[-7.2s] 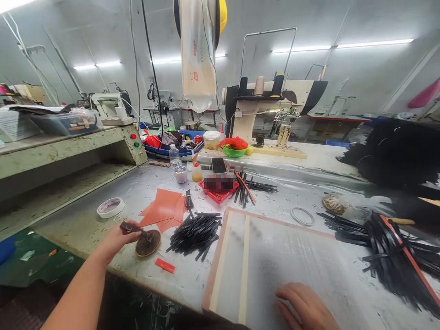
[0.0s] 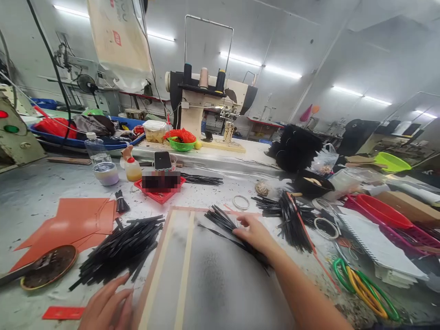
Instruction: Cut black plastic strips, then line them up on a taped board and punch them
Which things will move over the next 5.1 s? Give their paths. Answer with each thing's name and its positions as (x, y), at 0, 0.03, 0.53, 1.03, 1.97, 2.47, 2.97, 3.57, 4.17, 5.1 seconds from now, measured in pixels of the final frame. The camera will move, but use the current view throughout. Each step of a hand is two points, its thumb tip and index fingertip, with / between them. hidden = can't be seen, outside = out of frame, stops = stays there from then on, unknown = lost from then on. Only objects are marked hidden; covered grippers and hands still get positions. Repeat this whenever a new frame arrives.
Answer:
bundle of long black strips: (237, 234) (237, 234) (235, 235) (235, 234) (259, 272) (259, 269) (261, 271) (263, 274) stops
single black plastic strip: hidden hidden hidden hidden hidden hidden hidden (207, 326) (203, 325) (208, 317)
left hand: (128, 300)/(132, 294) (128, 300)/(132, 294) (130, 301)/(135, 296) (130, 292)/(133, 290) (242, 270)/(245, 264) outside unknown
right hand: (237, 232)/(237, 221) (232, 235)/(233, 220) (232, 237)/(228, 226) (228, 236)/(227, 234) (249, 272)/(245, 253) (244, 263)/(240, 257) (241, 261)/(240, 259) (174, 323)/outside outside (197, 316)/(195, 328)

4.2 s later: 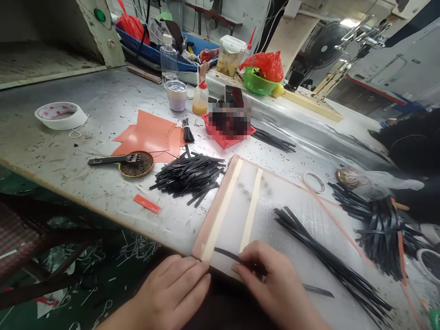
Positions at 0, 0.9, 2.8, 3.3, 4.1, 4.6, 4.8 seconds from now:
single black plastic strip: (272, 274) (274, 268) (261, 273) (258, 273) (267, 274) stops
left hand: (194, 290)/(209, 281) (193, 285)/(207, 278) (180, 285)/(190, 284) (192, 290)/(198, 289) (200, 277)/(216, 259) (205, 273)/(228, 260) (220, 285)/(245, 275)
right hand: (240, 262)/(242, 270) (260, 260)/(256, 268) (239, 257)/(243, 274) (237, 257)/(242, 277) (260, 266)/(265, 279) stops

